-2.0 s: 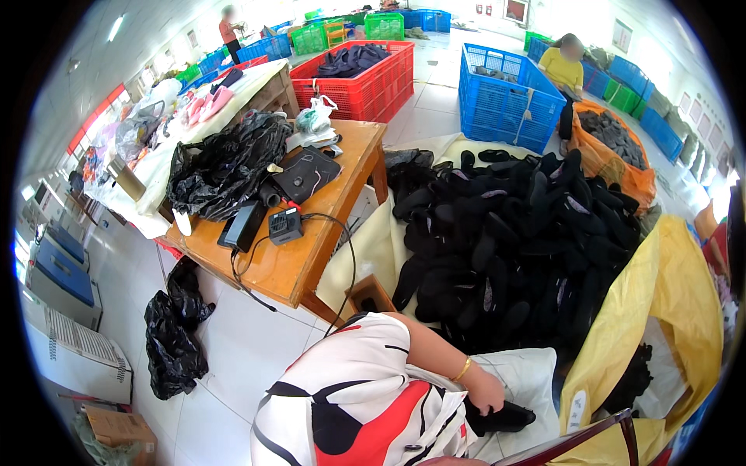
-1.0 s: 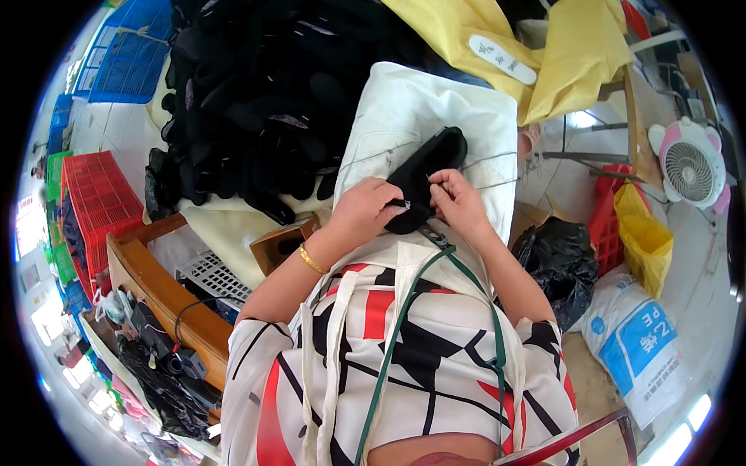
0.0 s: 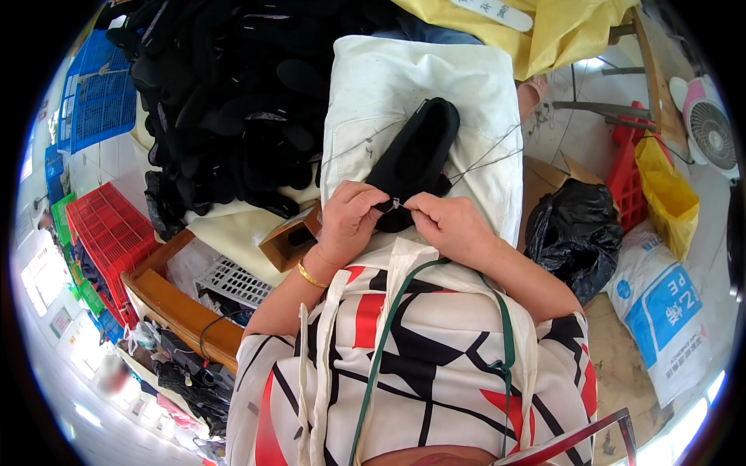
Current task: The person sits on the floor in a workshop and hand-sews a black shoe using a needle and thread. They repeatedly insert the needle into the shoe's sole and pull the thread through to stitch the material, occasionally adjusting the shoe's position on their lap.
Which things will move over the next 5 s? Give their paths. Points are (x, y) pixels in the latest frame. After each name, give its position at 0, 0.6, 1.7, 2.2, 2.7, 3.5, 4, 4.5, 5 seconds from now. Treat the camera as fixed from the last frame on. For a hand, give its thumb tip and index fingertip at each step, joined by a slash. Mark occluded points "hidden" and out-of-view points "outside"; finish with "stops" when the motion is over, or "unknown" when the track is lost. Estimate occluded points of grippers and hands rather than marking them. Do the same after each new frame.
black cloth shoe: (415, 157) (414, 156) (420, 140) (414, 160) (415, 159) (410, 158) (406, 169) stops
needle with black thread: (402, 206) (398, 199) (386, 170) (598, 87) (708, 169) (542, 135) (396, 143) (415, 121) (429, 121)
left hand: (380, 208)/(385, 198) (382, 213)/(389, 202) (384, 215)/(392, 204) (383, 207)/(389, 197) (384, 203)/(389, 195) (393, 210)/(394, 199) (398, 198)/(397, 189) (396, 198)/(394, 187) (392, 203)/(370, 189)
right hand: (418, 215)/(412, 206) (403, 212)/(412, 208) (390, 168)/(397, 167) (632, 78)/(638, 95) (702, 139)/(700, 130) (427, 197)/(426, 191) (403, 133)/(402, 142) (418, 104)/(425, 120) (447, 112)/(441, 118)

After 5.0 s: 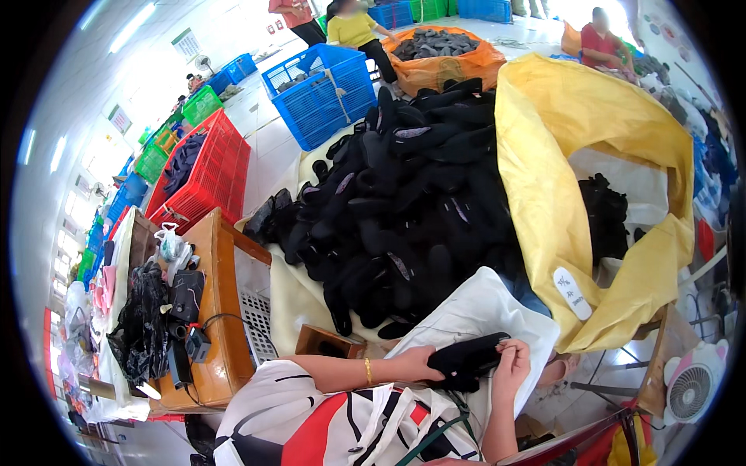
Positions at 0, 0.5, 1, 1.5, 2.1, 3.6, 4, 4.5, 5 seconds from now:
black cloth shoe: (466, 361) (443, 338) (454, 347) (452, 348) (452, 348) (450, 354) (451, 351) (451, 350) (461, 352)
needle with black thread: (501, 344) (576, 389) (539, 374) (485, 327) (482, 332) (483, 357) (483, 356) (489, 340) (471, 330)
left hand: (442, 375)/(433, 360) (468, 308)/(474, 301) (471, 302)/(468, 303) (463, 331)/(460, 320) (461, 334)/(464, 327) (470, 326)/(462, 327) (469, 327)/(474, 320) (465, 326)/(467, 321) (457, 320)/(454, 318)
right hand: (513, 344)/(508, 346) (579, 394)/(578, 393) (541, 376)/(543, 372) (474, 336)/(482, 331) (470, 343)/(476, 333) (504, 357)/(490, 371) (504, 353)/(491, 365) (512, 331)/(501, 345) (482, 326)/(476, 344)

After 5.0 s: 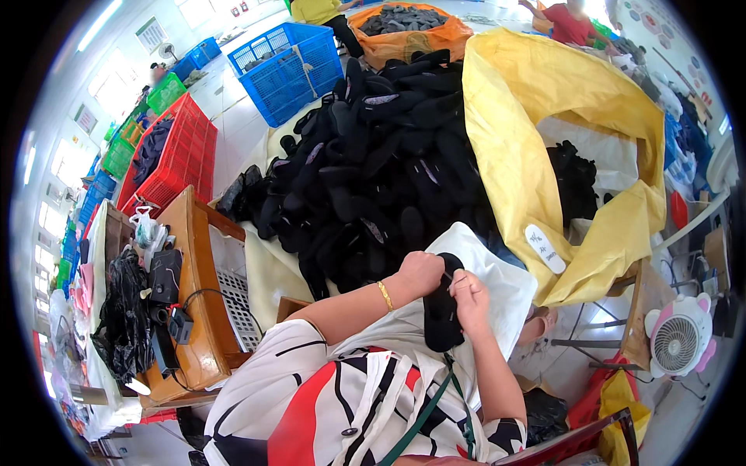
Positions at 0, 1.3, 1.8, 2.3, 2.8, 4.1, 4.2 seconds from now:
left hand: (435, 274)/(431, 272) (443, 273)/(430, 275) (440, 277)/(434, 278) (447, 278)/(440, 278) (452, 278)/(445, 281) stops
right hand: (462, 272)/(457, 292) (460, 291)/(458, 294) (452, 295)/(451, 294) (459, 297)/(455, 298) (455, 299)/(456, 297) (460, 286)/(463, 281) (459, 287)/(462, 282)

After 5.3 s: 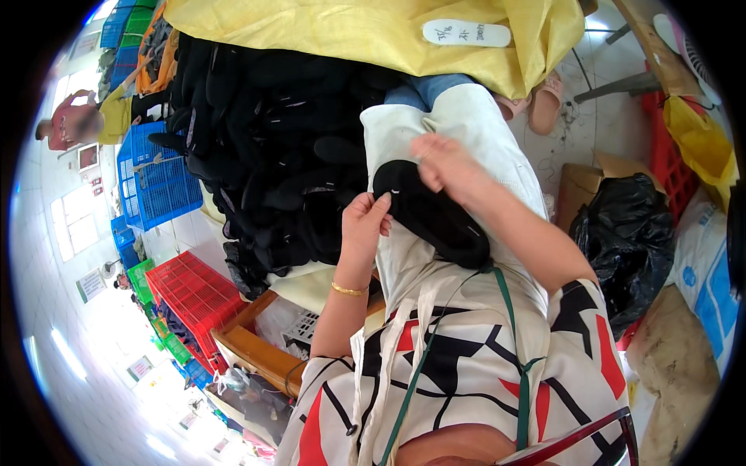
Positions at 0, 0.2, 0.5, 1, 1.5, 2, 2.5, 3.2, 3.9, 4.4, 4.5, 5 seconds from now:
black cloth shoe: (431, 214) (430, 213) (433, 213) (433, 213) (434, 226) (411, 282) (439, 273) (444, 269) (436, 277) (437, 274) (436, 272) (446, 261)
needle with black thread: (415, 151) (562, 110) (709, 187) (443, 168) (406, 153) (398, 297) (536, 263) (534, 307) (459, 231) (449, 226) (453, 227) (669, 241)
left hand: (387, 195)/(385, 210) (383, 193)/(380, 209) (387, 191)/(382, 201) (412, 204)/(400, 177) (406, 197)/(393, 179) (415, 229)/(413, 219) (442, 236)/(452, 221) (472, 243)/(461, 243) (452, 235)/(451, 240) (453, 228)/(451, 231) stops
right hand: (418, 136)/(420, 152) (578, 93)/(579, 103) (708, 175)/(706, 171) (452, 181)/(452, 176) (408, 141)/(404, 160) (397, 306)/(406, 313) (545, 264)/(541, 260) (540, 308)/(543, 305) (472, 231)/(471, 229) (462, 229)/(462, 227) (467, 226)/(465, 223) (678, 244)/(674, 253)

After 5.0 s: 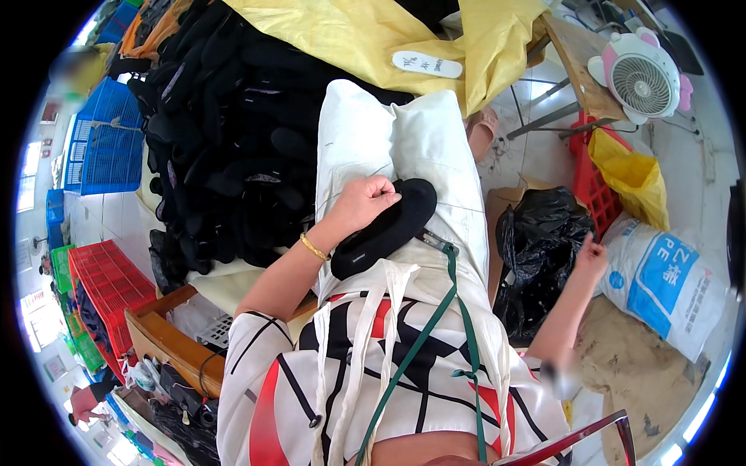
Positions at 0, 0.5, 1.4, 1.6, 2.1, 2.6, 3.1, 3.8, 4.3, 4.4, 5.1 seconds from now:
needle with black thread: (590, 238) (593, 244) (438, 210) (420, 219) (404, 196) (420, 222) (405, 198) (475, 198) (621, 242) (622, 242) (684, 253)
left hand: (395, 198)/(387, 201) (402, 202)/(397, 192) (407, 203)/(398, 207) (416, 210)/(404, 217) (397, 199)/(395, 204) (394, 197)/(393, 201) (397, 200)/(395, 206) (402, 206)/(399, 205) (404, 205)/(401, 204) stops
right hand: (599, 239)/(597, 246) (606, 252)/(602, 256) (443, 218)/(447, 211) (422, 230)/(428, 225) (418, 201)/(420, 199) (425, 230)/(426, 227) (415, 200)/(416, 200) (501, 190)/(497, 189) (631, 252)/(625, 255) (633, 253)/(627, 255) (692, 263)/(688, 266)

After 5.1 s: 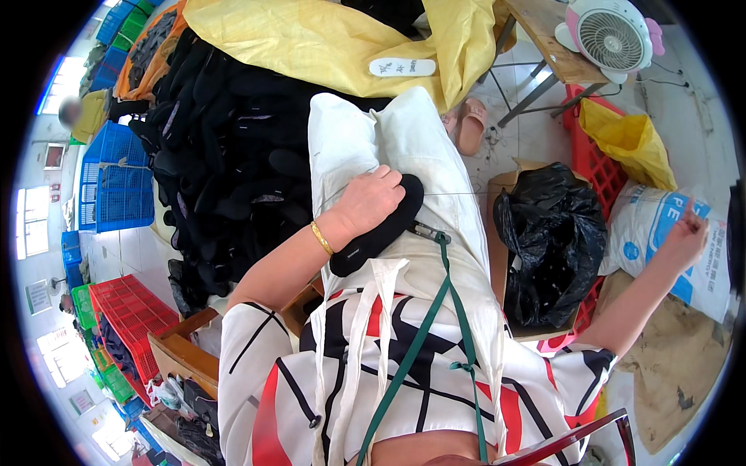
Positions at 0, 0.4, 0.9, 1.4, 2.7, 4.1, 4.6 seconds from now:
black cloth shoe: (379, 230) (378, 227) (376, 226) (377, 227) (377, 232) (357, 216) hidden
needle with black thread: (692, 210) (529, 173) hidden hidden hidden hidden hidden
metal thread snips on green strap: (427, 232) (427, 232) (427, 232) (425, 213) (412, 226) (427, 232) (427, 232)
left hand: (395, 197)/(392, 198) (391, 191)/(388, 191) (388, 189)/(386, 191) (389, 188)/(389, 192) (392, 205)/(393, 201) (369, 224)/(359, 232) (360, 208)/(362, 202)
right hand: (703, 219)/(699, 223) (544, 164)/(542, 159) (426, 214)/(438, 207) (429, 221)/(434, 210) (424, 212)/(428, 202) (391, 205)/(400, 216) (387, 73)/(382, 87)

